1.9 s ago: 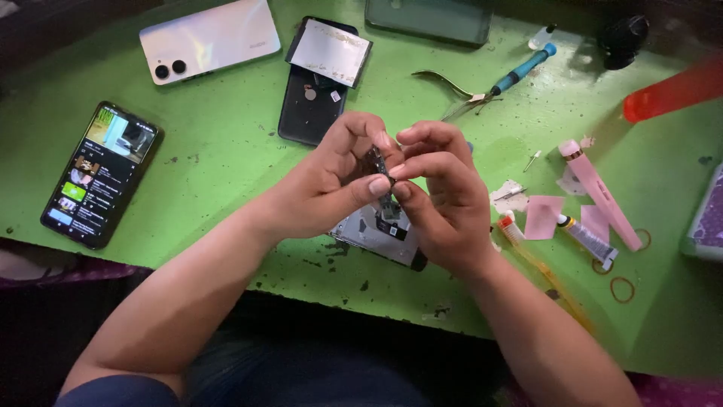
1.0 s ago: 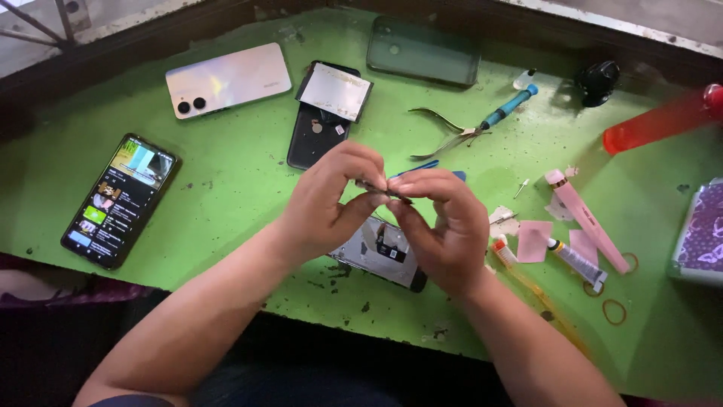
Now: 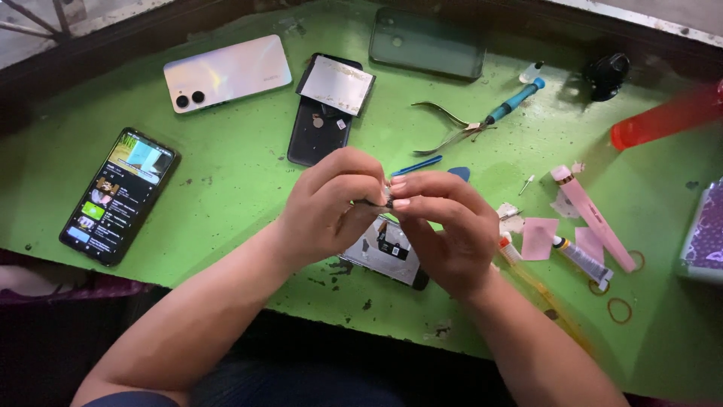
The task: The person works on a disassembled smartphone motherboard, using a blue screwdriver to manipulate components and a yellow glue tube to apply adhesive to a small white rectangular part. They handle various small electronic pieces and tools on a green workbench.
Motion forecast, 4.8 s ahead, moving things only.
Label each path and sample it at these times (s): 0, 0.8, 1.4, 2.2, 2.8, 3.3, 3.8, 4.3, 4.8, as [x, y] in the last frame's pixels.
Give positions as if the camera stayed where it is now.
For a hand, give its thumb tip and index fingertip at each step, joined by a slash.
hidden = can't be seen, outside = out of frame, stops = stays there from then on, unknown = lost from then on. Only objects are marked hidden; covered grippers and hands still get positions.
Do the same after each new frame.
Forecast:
smartphone motherboard: [381, 202] [384, 180] [368, 207] [375, 198] [370, 201] [343, 222] [328, 231] [323, 235] [319, 240]
left hand: [384, 195]/[386, 198] [382, 180]/[367, 175] [358, 216]/[339, 222] [368, 204]/[360, 192] [375, 210]/[358, 191] [262, 239]/[269, 222] [282, 258]/[286, 229] [283, 260]/[300, 232] [283, 261]/[306, 238]
right hand: [392, 202]/[391, 207] [407, 184]/[414, 178] [360, 223]/[382, 192] [368, 210]/[389, 184] [372, 202]/[383, 184] [333, 245]/[349, 192] [323, 255]/[336, 207] [326, 257]/[335, 207] [352, 239]/[364, 202]

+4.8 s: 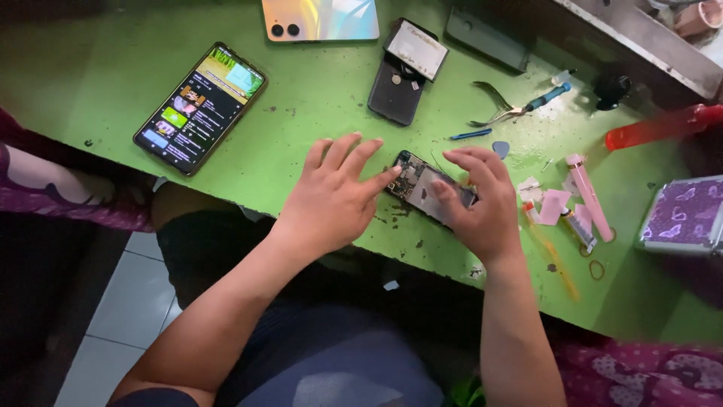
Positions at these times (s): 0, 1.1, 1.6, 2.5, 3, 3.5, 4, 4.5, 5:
left hand: [371, 192]/[392, 175] [394, 180]/[396, 171] [397, 188]/[402, 154] [397, 195]/[411, 153] [397, 199]/[406, 175] [394, 185]/[409, 174] [395, 186]/[412, 174] [386, 186]/[413, 150] [388, 188]/[413, 146]
right hand: [434, 181]/[446, 152] [413, 206]/[412, 193] [412, 207]/[409, 191] [415, 204]/[414, 189] [412, 213]/[413, 188] [418, 208]/[415, 194] [420, 207]/[417, 192] [412, 203]/[429, 151] [410, 198]/[423, 148]

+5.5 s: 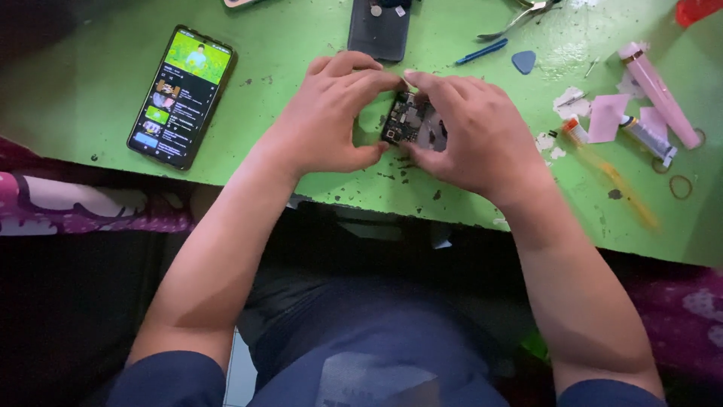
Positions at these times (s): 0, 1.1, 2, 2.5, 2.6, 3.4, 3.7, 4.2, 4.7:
smartphone motherboard: [404, 118] [408, 117] [461, 60] outside outside outside outside outside outside
left hand: [383, 147]/[400, 82] [385, 131]/[398, 77] [407, 43]/[412, 32] outside outside outside outside outside outside
right hand: [406, 151]/[409, 74] [414, 133]/[409, 66] [504, 40]/[487, 61] outside outside outside outside outside outside

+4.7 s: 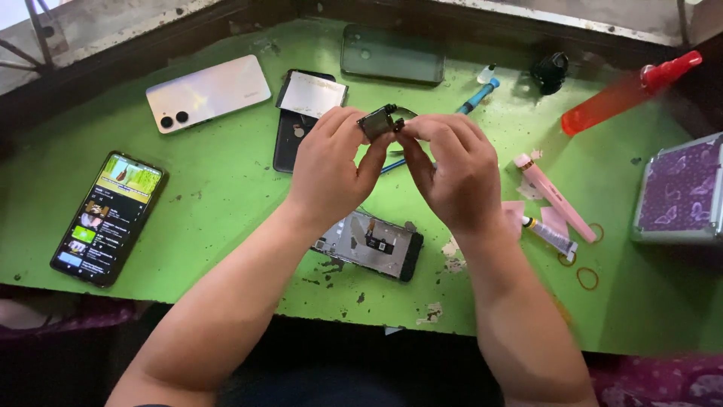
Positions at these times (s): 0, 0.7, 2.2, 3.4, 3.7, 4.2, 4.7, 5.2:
smartphone motherboard: [381, 122] [361, 106] [380, 127] [350, 92] [342, 90] [342, 86] [333, 83] [341, 92]
tiny camera module: [399, 125] [402, 131] hidden [374, 145] [374, 145] [372, 147] [376, 125] [376, 125]
tiny camera module: hidden hidden [395, 143] [369, 199] [369, 199] [369, 199] [369, 199] [377, 175]
left hand: [390, 135]/[374, 144] [377, 120]/[360, 141] [390, 142]/[365, 156] [357, 111]/[358, 129] [348, 104]/[355, 122] [351, 102]/[356, 117] [345, 98]/[342, 123] [350, 100]/[353, 114]
right hand: [403, 134]/[408, 134] [400, 136]/[406, 127] [396, 141]/[402, 144] [400, 143]/[400, 141] [403, 146]/[403, 139] [380, 148]/[387, 147] [386, 164]/[383, 166] [376, 179]/[382, 175]

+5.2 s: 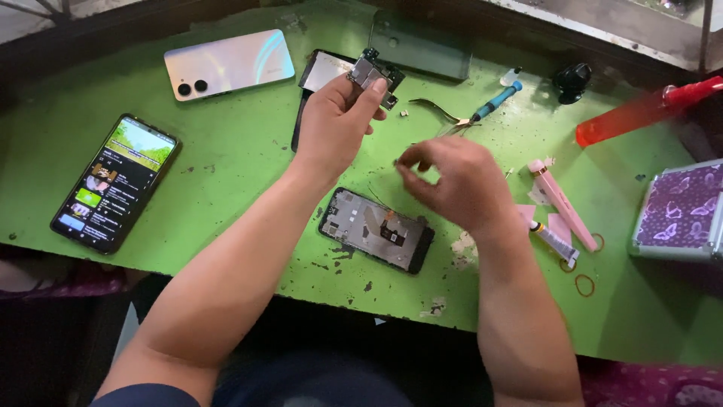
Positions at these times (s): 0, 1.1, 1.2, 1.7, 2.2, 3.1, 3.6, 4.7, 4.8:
smartphone motherboard: [374, 76] [398, 99] [401, 98] [401, 105] [397, 105] [401, 108] [384, 87] stops
tiny camera module: [403, 113] hidden hidden hidden hidden hidden hidden [425, 109] [423, 108]
tiny camera module: [396, 164] [421, 115] [424, 113] [423, 114] [420, 116] [423, 118] hidden hidden hidden
left hand: [382, 85]/[382, 100] [416, 112]/[409, 110] [417, 115]/[411, 115] [420, 120]/[415, 117] [414, 117]/[414, 117] [416, 123]/[411, 131] [396, 110]/[392, 117] [400, 100]/[383, 122] [399, 100]/[389, 114]
right hand: [398, 169]/[403, 164] [428, 121]/[424, 119] [433, 116]/[429, 113] [431, 118]/[425, 118] [428, 121]/[423, 119] [433, 121]/[426, 112] [437, 105]/[438, 103] [427, 113]/[429, 115] [427, 111]/[429, 117]

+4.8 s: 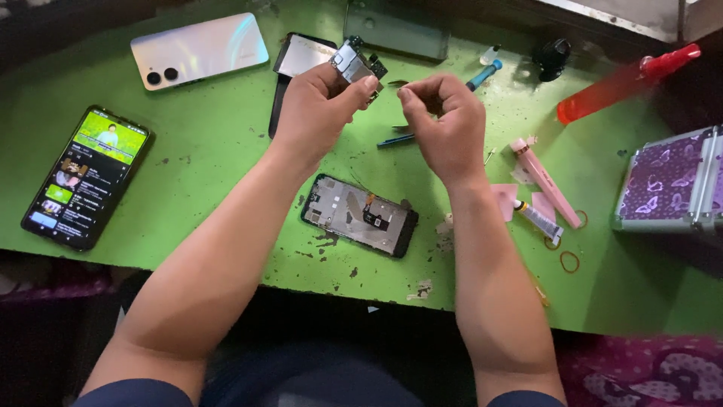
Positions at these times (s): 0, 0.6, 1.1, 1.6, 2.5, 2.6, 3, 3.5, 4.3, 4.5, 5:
smartphone motherboard: [356, 64] [365, 85] [369, 95] [369, 99] [371, 102] [371, 102] [370, 103] [367, 101] [367, 97] [368, 95] [372, 103]
tiny camera module: [400, 89] [402, 88] [406, 85] [393, 96] [393, 98] [393, 98] [392, 99] [389, 99] hidden hidden hidden
left hand: [375, 81]/[366, 96] [388, 93]/[377, 97] [384, 97]/[385, 79] [381, 101]/[387, 88] [388, 103]/[386, 99] [388, 103]/[386, 99] [390, 102]/[384, 101] [382, 99]/[380, 101] [379, 91]/[376, 91] [378, 90]/[376, 91] [381, 99]/[382, 103]
right hand: [404, 92]/[407, 99] [412, 91]/[408, 79] [408, 92]/[412, 79] [400, 98]/[399, 95] [399, 100]/[399, 97] [399, 100]/[399, 98] [398, 100]/[397, 99] [391, 105]/[391, 99] [383, 112]/[393, 88] [385, 108]/[397, 84] [388, 115]/[403, 90]

